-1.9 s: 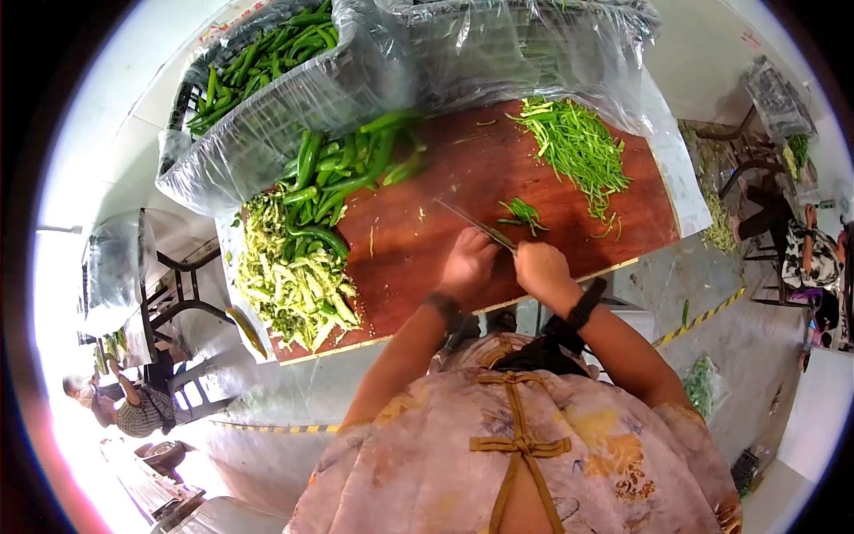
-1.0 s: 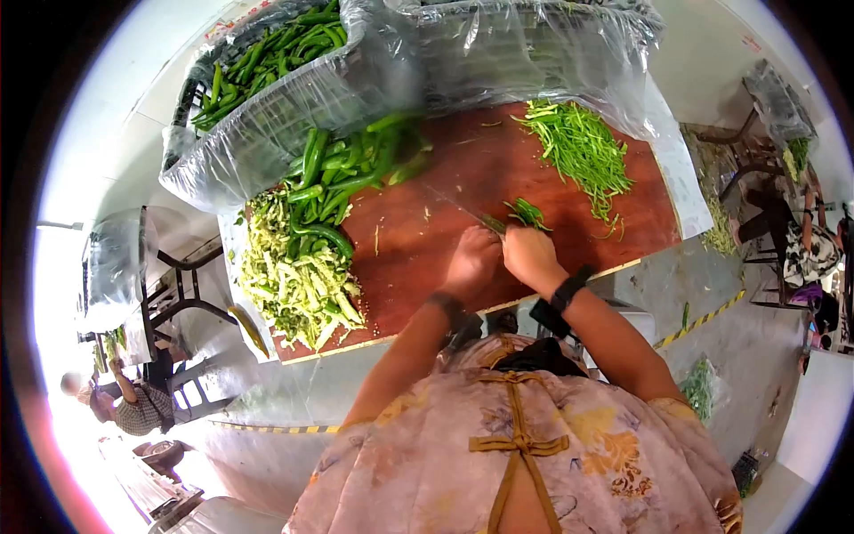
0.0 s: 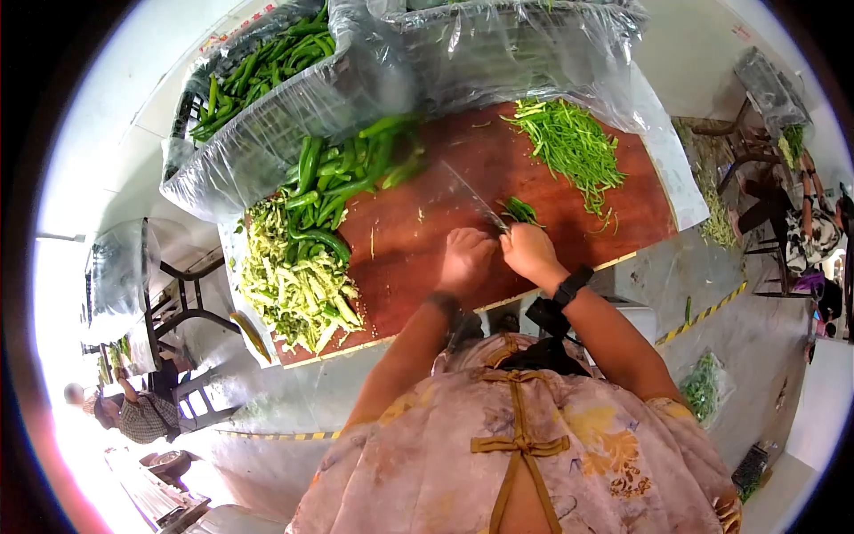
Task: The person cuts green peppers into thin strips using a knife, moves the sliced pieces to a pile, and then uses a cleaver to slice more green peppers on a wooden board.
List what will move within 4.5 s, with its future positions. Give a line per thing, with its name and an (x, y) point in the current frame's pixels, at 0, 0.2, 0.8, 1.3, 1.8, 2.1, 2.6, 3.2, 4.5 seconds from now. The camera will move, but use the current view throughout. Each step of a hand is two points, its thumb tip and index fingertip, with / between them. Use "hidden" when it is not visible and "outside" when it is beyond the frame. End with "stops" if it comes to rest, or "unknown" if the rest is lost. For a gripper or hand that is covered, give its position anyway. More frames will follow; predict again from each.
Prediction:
steel cleaver: (478, 199) (494, 227) (459, 210) (492, 227) (476, 216) (463, 203) (513, 276) (525, 182) (545, 244)
small bunch of green pepper strips: (520, 211) (520, 211) (520, 211) (520, 211) (520, 211) (520, 211) (520, 211) (544, 166) hidden
left hand: (490, 248)/(492, 244) (488, 247)/(488, 247) (488, 248)/(487, 248) (489, 245)/(490, 243) (487, 245)/(487, 244) (486, 243)/(486, 243) (454, 255)/(455, 247) (442, 263)/(441, 252) (413, 183)/(408, 161)
right hand: (502, 235)/(512, 240) (520, 256)/(531, 260) (491, 239)/(502, 243) (520, 266)/(531, 269) (502, 248)/(514, 251) (489, 237)/(500, 240) (545, 299)/(548, 276) (543, 210)/(554, 193) (563, 270)/(566, 262)

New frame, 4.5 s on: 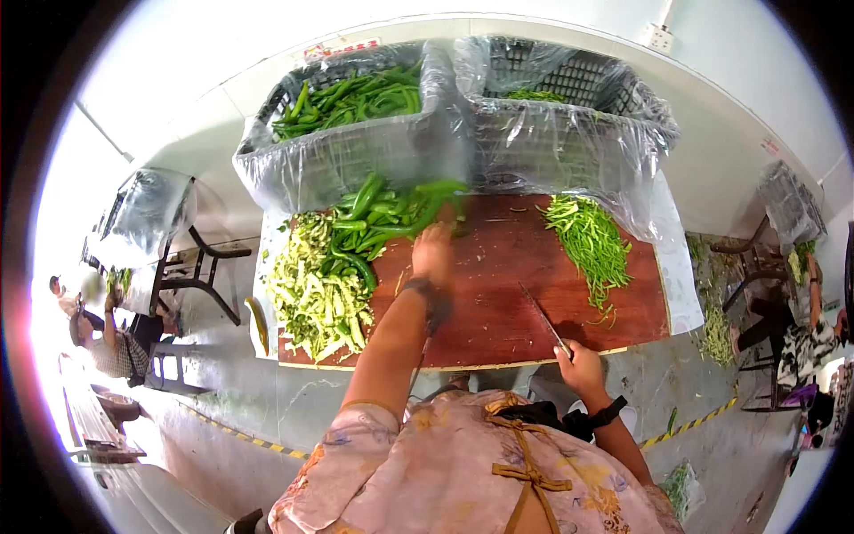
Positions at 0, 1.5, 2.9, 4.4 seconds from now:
steel cleaver: (547, 322) (552, 313) (519, 297) (525, 303)
left hand: (450, 243)/(451, 223) (520, 326)/(524, 321) (521, 332)/(534, 320) (523, 327)/(533, 316)
right hand: (557, 347)/(561, 341) (565, 344)/(567, 345) (539, 328)/(546, 324) (543, 333)/(549, 334)

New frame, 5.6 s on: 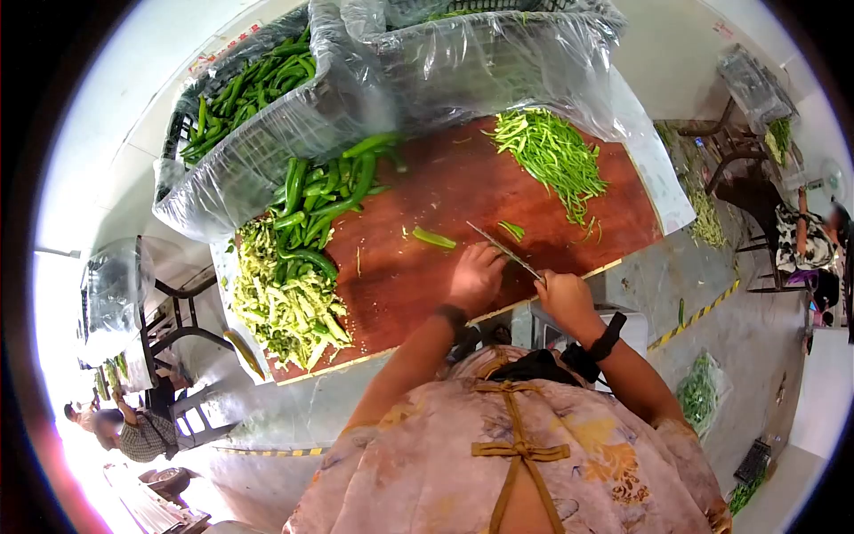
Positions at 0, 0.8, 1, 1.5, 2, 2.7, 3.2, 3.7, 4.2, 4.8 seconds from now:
steel cleaver: (507, 252) (502, 248) (499, 240) (489, 212) (504, 255) (495, 249) (483, 207) (491, 245) (494, 227) (492, 250)
flat green pepper piece: hidden (504, 258) (504, 252) (497, 249) (494, 253) stops
left hand: (496, 268)/(507, 254) (496, 271)/(505, 257) (496, 269)/(503, 256) (493, 267)/(502, 253) (487, 266)/(498, 252) (489, 268)/(498, 253) (488, 264)/(497, 253) (488, 265)/(497, 254) (480, 267)/(487, 251) (480, 263)/(486, 250)
right hand: (536, 280)/(544, 278) (529, 277)/(538, 277) (529, 269)/(538, 271) (513, 242)/(524, 248) (535, 280)/(541, 278) (527, 273)/(535, 272) (505, 236)/(517, 238) (520, 273)/(531, 273) (518, 254)/(531, 258) (523, 279)/(536, 278)

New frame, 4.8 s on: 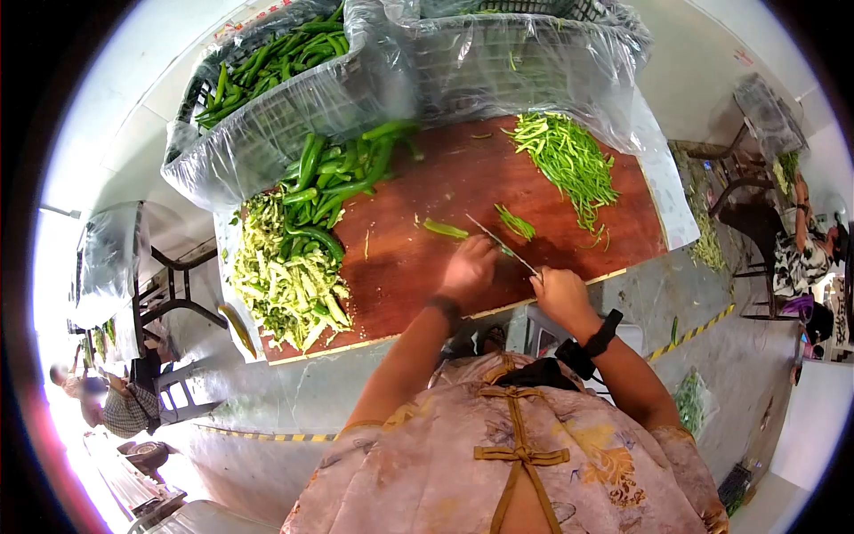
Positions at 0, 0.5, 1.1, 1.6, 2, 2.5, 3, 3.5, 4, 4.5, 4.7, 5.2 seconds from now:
steel cleaver: (503, 246) (485, 209) (501, 245) (485, 229) (499, 232) (529, 217) (529, 244) (529, 246) (514, 259) (495, 230) (506, 240) (501, 242)
pale green pepper piece: (446, 230) (446, 230) (446, 230) (446, 230) (446, 230) (442, 236) (471, 246) (480, 240) (493, 248) stops
loose bunch of green pepper strips: (516, 223) (516, 223) (516, 223) (516, 223) (516, 223) (532, 214) stops
left hand: (489, 258)/(497, 246) (491, 261)/(498, 248) (488, 260)/(491, 256) (488, 262)/(494, 251) (482, 257)/(491, 243) (444, 239)/(446, 222) (468, 240)/(475, 231) (488, 264)/(491, 247) (500, 270)/(506, 254) stops
right hand: (532, 277)/(544, 278) (506, 241)/(515, 250) (525, 277)/(536, 279) (513, 264)/(524, 269) (521, 265)/(531, 272) (542, 257)/(553, 263) (548, 280)/(556, 283) (550, 281)/(558, 282) (544, 288)/(554, 286) (526, 259)/(533, 265) (535, 267)/(543, 272) (531, 275)/(541, 277)

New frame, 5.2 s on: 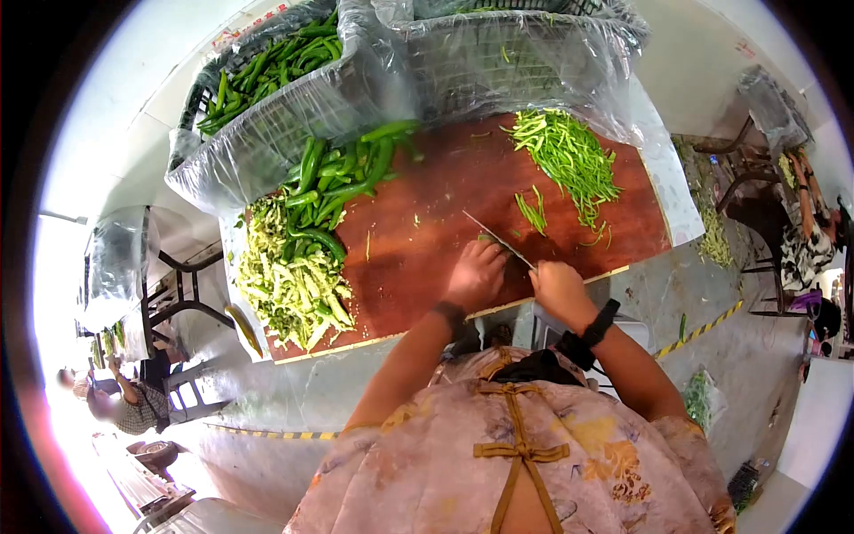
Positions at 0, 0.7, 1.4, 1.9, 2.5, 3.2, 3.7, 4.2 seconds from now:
steel cleaver: (500, 240) (500, 219) (493, 235) (505, 241) (501, 248) (486, 238) (508, 243) (501, 252)
left hand: (499, 270)/(508, 252) (501, 270)/(508, 255) (499, 269)/(506, 254) (494, 266)/(499, 249) (489, 267)/(494, 257) (492, 267)/(497, 260) (487, 267)/(492, 251) (484, 266)/(491, 256)
right hand: (531, 273)/(541, 275) (526, 255)/(537, 260) (521, 267)/(533, 272) (534, 271)/(546, 275) (530, 283)/(541, 287) (515, 269)/(527, 272) (531, 274)/(545, 278) (534, 276)/(547, 278)

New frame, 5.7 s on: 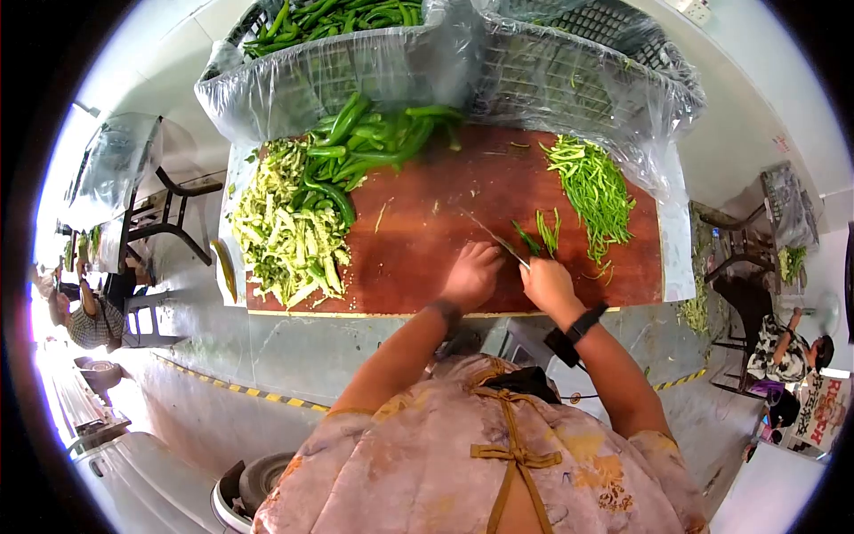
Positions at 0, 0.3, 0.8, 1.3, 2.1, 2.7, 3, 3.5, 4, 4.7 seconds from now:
steel cleaver: (496, 239) (513, 215) (509, 254) (501, 231) (560, 205) (556, 225) (558, 245) (554, 262) (572, 260) (555, 275)
loose bunch of green pepper strips: (546, 234) (546, 234) (546, 234) (546, 234) (576, 202) hidden hidden hidden hidden hidden
curved dark green whole pepper: (339, 196) (339, 196) (339, 196) (339, 196) (339, 196) (339, 196) (344, 201) (387, 177) (479, 248) (480, 247)
left hand: (493, 269)/(502, 256) (491, 265)/(501, 251) (489, 264)/(495, 256) (492, 261)/(501, 250) (451, 267)/(459, 256) (429, 238)/(431, 233) (359, 215)/(362, 208) (401, 195)/(411, 179) (473, 250)/(484, 230) (471, 261)/(483, 241)
right hand: (520, 266)/(530, 272) (530, 247)/(538, 257) (534, 284)/(546, 290) (526, 263)/(535, 265) (576, 236)/(583, 229) (571, 260)/(571, 264) (572, 282)/(571, 279) (562, 294)/(564, 288) (572, 295)/(570, 294) (548, 312)/(547, 316)

